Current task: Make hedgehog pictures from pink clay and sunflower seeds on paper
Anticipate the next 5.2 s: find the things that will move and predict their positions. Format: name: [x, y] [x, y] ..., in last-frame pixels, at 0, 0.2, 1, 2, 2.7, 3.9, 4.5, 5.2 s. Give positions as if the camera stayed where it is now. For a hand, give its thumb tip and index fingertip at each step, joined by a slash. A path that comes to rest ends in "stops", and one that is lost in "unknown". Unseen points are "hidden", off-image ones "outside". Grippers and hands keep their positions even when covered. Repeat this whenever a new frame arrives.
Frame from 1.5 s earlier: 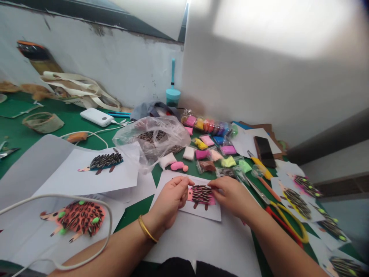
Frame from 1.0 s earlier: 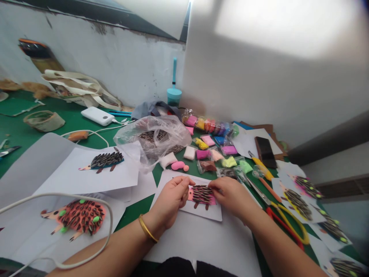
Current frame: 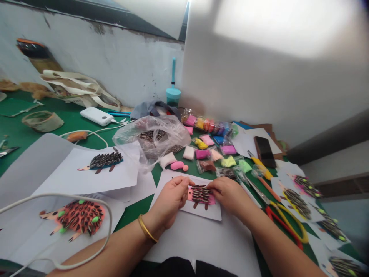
left hand: [191, 177]/[192, 185] [191, 178]/[192, 186] [191, 178]/[193, 186] [195, 221]/[204, 218] stops

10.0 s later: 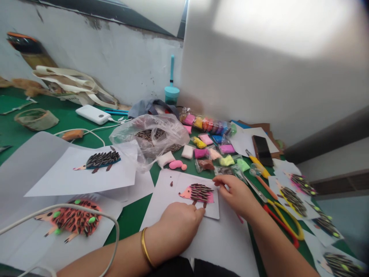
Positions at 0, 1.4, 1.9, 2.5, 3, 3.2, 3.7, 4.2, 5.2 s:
handful of sunflower seeds: hidden [190, 197] [193, 204] [173, 190] stops
striped sunflower seed: hidden hidden hidden [222, 196] [212, 194] stops
left hand: [193, 218]/[200, 216] [183, 178]/[200, 180] [188, 182]/[205, 188] [173, 171]/[176, 179] unknown
right hand: [222, 185]/[213, 181] [210, 201]/[204, 194] [204, 207]/[198, 206] [226, 193]/[221, 193] [218, 194]/[215, 194] stops

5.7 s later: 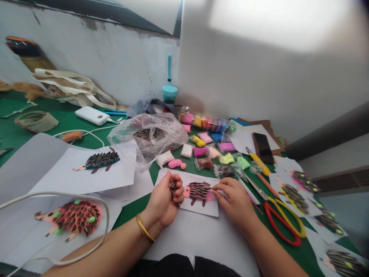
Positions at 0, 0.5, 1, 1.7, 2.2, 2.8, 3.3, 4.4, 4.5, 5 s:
handful of sunflower seeds: [173, 189] [174, 190] hidden hidden [185, 198] [188, 199] [186, 205] hidden hidden hidden
striped sunflower seed: [210, 189] [206, 184] [208, 183] [208, 181] hidden hidden hidden hidden hidden hidden
left hand: [172, 172]/[177, 179] [174, 172]/[179, 180] [200, 222]/[214, 215] [195, 225]/[204, 219] [187, 180]/[195, 182] [182, 177]/[200, 182] [182, 176]/[204, 181] [196, 218]/[193, 218] [197, 220]/[195, 221] [200, 226]/[203, 216]
right hand: [216, 190]/[213, 190] [210, 182]/[207, 184] [214, 182]/[213, 186] [212, 180]/[208, 181] [214, 179]/[210, 180] [206, 187]/[195, 183] [194, 199]/[188, 194] [216, 181]/[213, 182] [215, 181]/[213, 182] [212, 179]/[211, 182]

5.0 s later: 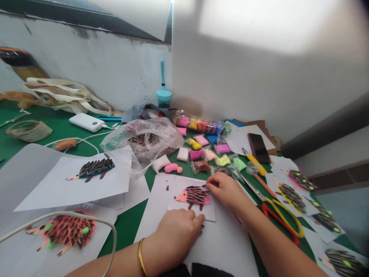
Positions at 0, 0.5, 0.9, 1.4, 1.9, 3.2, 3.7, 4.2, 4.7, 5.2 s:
left hand: [198, 231]/[201, 221] [198, 231]/[199, 223] [198, 231]/[199, 223] [198, 231]/[199, 222] [198, 231]/[200, 222] [198, 231]/[199, 222] [197, 232]/[200, 222] [199, 231]/[201, 221] [200, 228]/[201, 219] [174, 181]/[189, 184]
right hand: [209, 183]/[208, 186] [208, 184]/[207, 188] [209, 186]/[208, 190] [209, 187]/[208, 191] [208, 187]/[207, 191] [211, 186]/[207, 190] [213, 188]/[210, 191] [213, 188]/[211, 188] [217, 191]/[209, 189] [213, 196]/[205, 193]

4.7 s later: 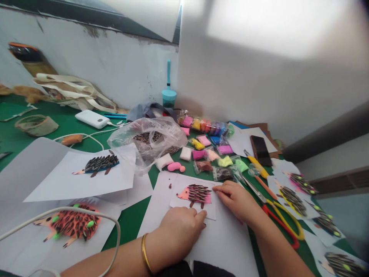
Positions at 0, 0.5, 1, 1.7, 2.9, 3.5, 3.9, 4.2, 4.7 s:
striped sunflower seed: hidden hidden [196, 196] [215, 195] [210, 196] [208, 197] [208, 197] [208, 197] hidden
left hand: [202, 226]/[203, 217] [178, 179]/[192, 182] [181, 179]/[200, 185] [206, 226]/[209, 225] [203, 228]/[201, 222] stops
right hand: [219, 190]/[212, 189] [216, 195]/[209, 191] [205, 196]/[200, 195] [220, 195]/[220, 199] [214, 196]/[213, 200] [213, 197]/[212, 200] [213, 197]/[212, 201] [212, 197]/[211, 200] [212, 184]/[208, 185]

